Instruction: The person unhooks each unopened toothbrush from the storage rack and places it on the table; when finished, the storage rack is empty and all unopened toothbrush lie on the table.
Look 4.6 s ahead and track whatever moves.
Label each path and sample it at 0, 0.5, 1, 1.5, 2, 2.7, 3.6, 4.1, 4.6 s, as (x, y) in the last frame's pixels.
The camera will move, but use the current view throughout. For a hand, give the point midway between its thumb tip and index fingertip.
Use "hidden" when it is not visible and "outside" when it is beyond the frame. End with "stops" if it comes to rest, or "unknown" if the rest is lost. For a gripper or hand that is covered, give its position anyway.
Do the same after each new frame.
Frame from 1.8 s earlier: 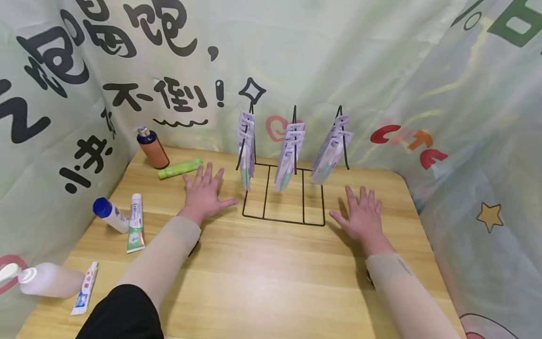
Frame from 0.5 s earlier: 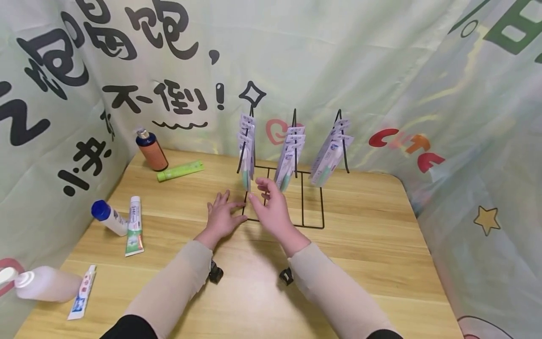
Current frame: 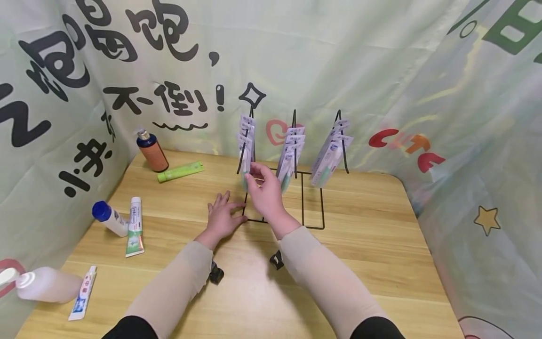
packaged green toothbrush: (246, 164) (245, 166) (246, 171) (272, 199) (360, 221) (337, 200) (346, 204) stops
right hand: (251, 170) (249, 170) (256, 174) (283, 204) (371, 220) (347, 192) (282, 199) (257, 158) (253, 156)

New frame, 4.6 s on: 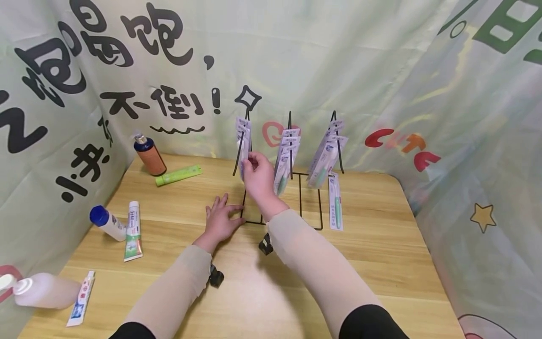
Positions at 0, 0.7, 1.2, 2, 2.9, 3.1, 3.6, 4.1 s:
packaged purple toothbrush: (244, 153) (250, 165) (316, 222) (358, 203) stops
right hand: (249, 157) (259, 172) (326, 224) (369, 194) (329, 199) (289, 202) (255, 164) (252, 149)

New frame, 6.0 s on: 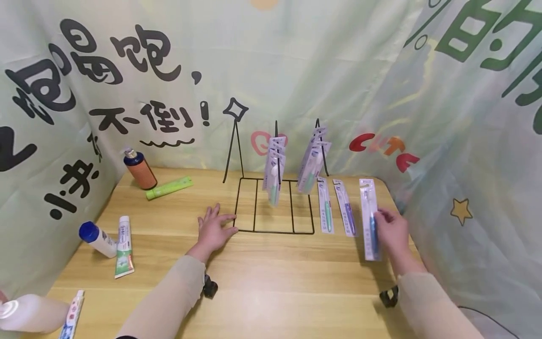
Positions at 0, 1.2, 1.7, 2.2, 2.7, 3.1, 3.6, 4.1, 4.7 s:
packaged blue toothbrush: (370, 219) (363, 208) stops
packaged green toothbrush: (274, 178) (274, 178) (274, 178) (276, 180) (285, 187) (338, 214) (389, 210) (379, 207) hidden
right hand: (381, 211) (344, 187) (288, 183) (283, 182) (294, 189) (350, 210) (400, 199) (392, 201) (373, 187)

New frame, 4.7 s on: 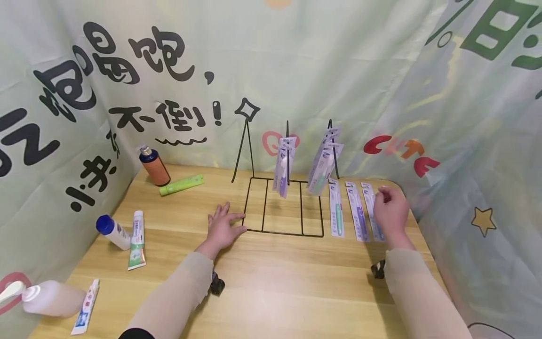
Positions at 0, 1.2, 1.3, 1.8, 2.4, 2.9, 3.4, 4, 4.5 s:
packaged purple toothbrush: (283, 172) (282, 172) (283, 173) (291, 177) (340, 229) (328, 292) (325, 295) stops
right hand: (386, 191) (290, 176) (290, 177) (299, 184) (347, 237) (337, 284) (337, 275) (302, 179) (294, 164)

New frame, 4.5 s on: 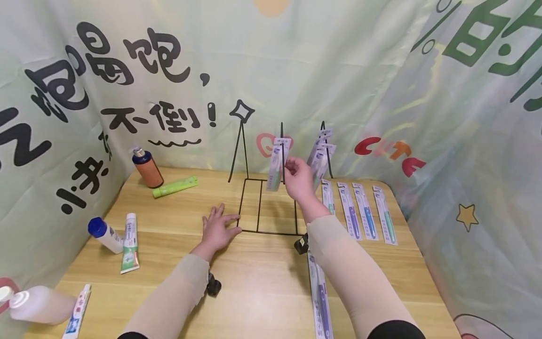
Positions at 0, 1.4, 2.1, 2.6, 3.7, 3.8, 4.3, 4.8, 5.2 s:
packaged green toothbrush: (277, 164) (346, 245) (347, 291) stops
packaged green toothbrush: (320, 166) (320, 166) (320, 166) (320, 166) (323, 173) (326, 174) (367, 203) (379, 295) (376, 302)
right hand: (288, 165) (355, 244) (356, 275) (347, 209) (333, 172) (337, 173) (377, 203) (385, 277) (383, 279)

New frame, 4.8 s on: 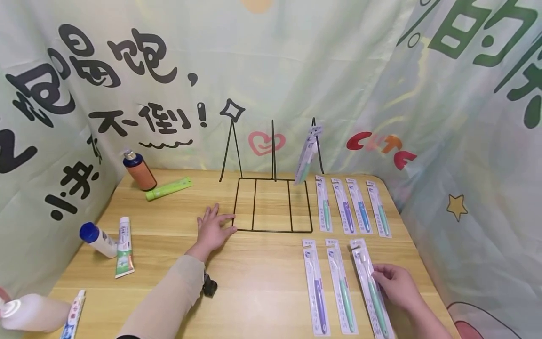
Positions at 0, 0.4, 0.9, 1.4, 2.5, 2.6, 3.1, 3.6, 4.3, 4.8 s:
packaged green toothbrush: (307, 158) (307, 158) (307, 158) (306, 159) (332, 167) (344, 173) (398, 264) (392, 294) (391, 316) hidden
right hand: (379, 270) (377, 272) (346, 185) (316, 155) (343, 161) (355, 166) (404, 242) (398, 275) (343, 164) (320, 148)

